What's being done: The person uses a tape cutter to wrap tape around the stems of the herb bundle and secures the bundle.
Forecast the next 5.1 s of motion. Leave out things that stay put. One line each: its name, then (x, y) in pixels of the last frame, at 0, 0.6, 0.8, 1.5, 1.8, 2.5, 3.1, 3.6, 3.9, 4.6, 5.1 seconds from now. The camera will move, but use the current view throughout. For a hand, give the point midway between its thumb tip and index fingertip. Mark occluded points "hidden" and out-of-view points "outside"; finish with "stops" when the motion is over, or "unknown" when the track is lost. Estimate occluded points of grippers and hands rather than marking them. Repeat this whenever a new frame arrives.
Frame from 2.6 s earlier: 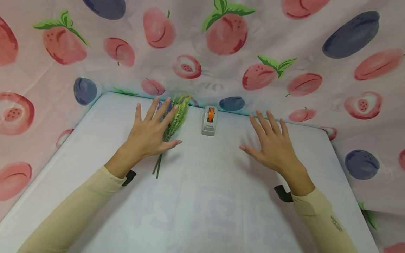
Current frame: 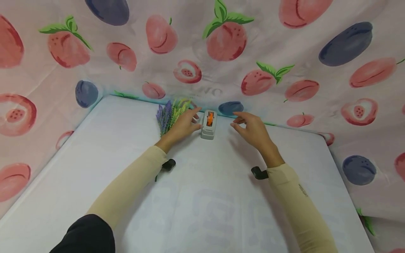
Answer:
left hand: (204, 117) (208, 119) (208, 119) (212, 119) stops
right hand: (233, 119) (229, 119) (228, 118) (219, 115) (214, 114) (210, 113) (211, 113) (209, 115) (210, 114) (214, 114) (214, 115)

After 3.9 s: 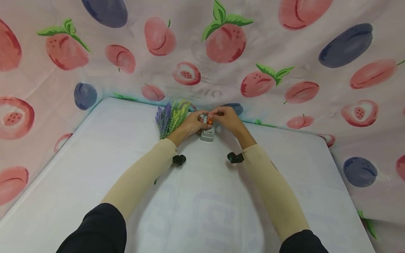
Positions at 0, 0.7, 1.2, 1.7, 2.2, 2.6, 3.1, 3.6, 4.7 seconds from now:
right hand: (210, 116) (213, 115) (213, 116) (214, 116) (213, 120) (214, 121) (213, 125) (210, 128) (212, 132)

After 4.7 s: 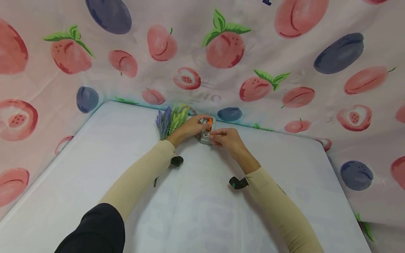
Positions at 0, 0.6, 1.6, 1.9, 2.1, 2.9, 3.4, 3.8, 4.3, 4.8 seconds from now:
clear tape strip: (209, 132) (209, 134) (208, 138) (207, 139) (207, 140) (207, 142) (207, 144) (207, 146) (206, 148) (205, 150)
right hand: (211, 135) (210, 138) (210, 143) (209, 144) (210, 144) (208, 151) (209, 153) (208, 157) (206, 162) (205, 167)

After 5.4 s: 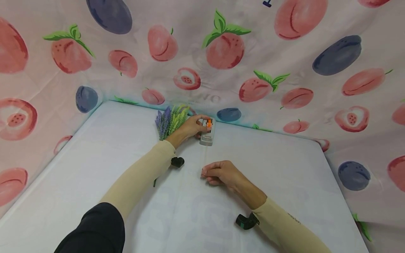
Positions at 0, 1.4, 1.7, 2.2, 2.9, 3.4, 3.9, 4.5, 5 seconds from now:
purple and green artificial herb bundle: (168, 126) (168, 126) (168, 126) (168, 126) (168, 126) (168, 126) (168, 126) (169, 133) (171, 135)
left hand: (212, 124) (212, 122) (208, 120) (185, 131) (162, 152) (167, 159) (165, 157) (165, 155) (172, 153)
right hand: (204, 172) (203, 179) stops

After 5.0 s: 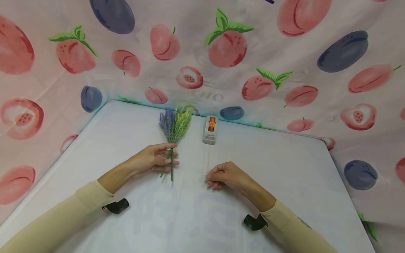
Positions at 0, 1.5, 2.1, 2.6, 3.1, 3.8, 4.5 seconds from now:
purple and green artificial herb bundle: (173, 134) (215, 139) (229, 148) (237, 160) (239, 164) (245, 163) (244, 166)
left hand: (175, 152) (192, 161) (199, 158) (202, 165) stops
right hand: (209, 178) (205, 180) (203, 179) (203, 180) (206, 170) (211, 162) (209, 167)

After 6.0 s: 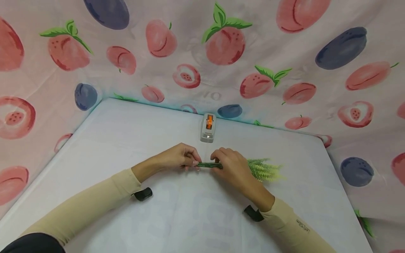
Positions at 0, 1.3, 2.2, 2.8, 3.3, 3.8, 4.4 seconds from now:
purple and green artificial herb bundle: (248, 169) (251, 172) (248, 164) (248, 161) (250, 165) (249, 162) (252, 161)
left hand: (199, 163) (199, 163) (200, 160) (199, 156) (200, 158) (199, 156) (200, 153)
right hand: (213, 165) (215, 164) (216, 163) (216, 160) (216, 160) (218, 157) (219, 153)

